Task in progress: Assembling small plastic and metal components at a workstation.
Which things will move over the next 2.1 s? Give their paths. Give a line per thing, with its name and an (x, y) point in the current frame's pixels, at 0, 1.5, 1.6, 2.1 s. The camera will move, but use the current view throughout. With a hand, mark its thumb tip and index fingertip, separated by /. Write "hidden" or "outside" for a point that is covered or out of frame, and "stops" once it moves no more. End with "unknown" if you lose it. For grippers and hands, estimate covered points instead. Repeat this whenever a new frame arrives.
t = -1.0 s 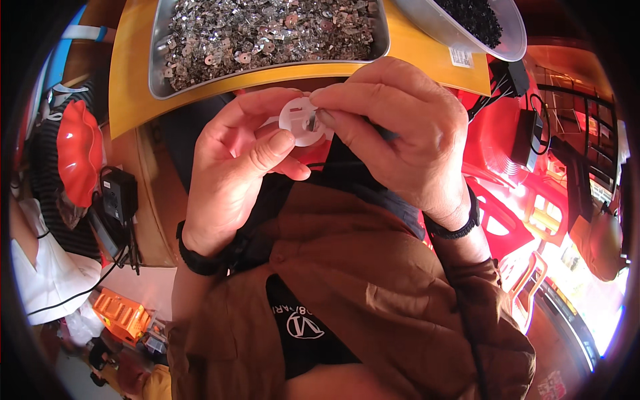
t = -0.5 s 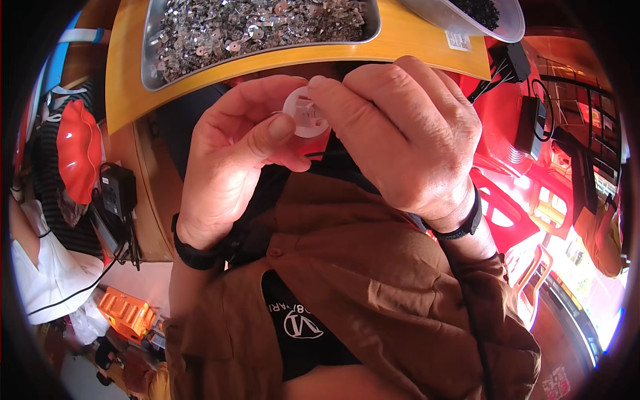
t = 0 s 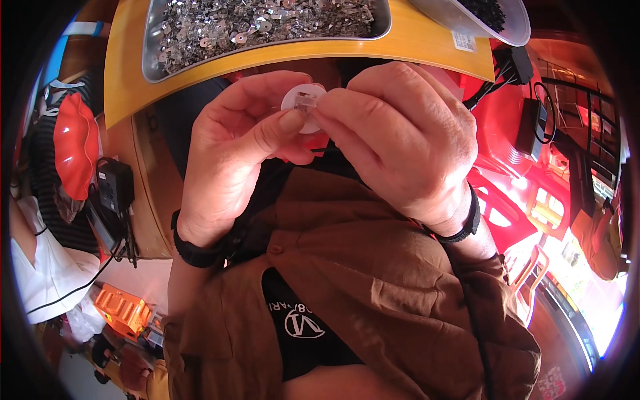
round white plastic housing: (305, 107) (312, 115) (313, 116) (318, 114)
left hand: (291, 113)/(300, 76) (299, 137)/(291, 85) (300, 140)/(290, 90) (313, 136)/(307, 73)
right hand: (341, 107)/(334, 94) (325, 115)/(322, 85) (320, 114)/(319, 95) (326, 107)/(319, 87)

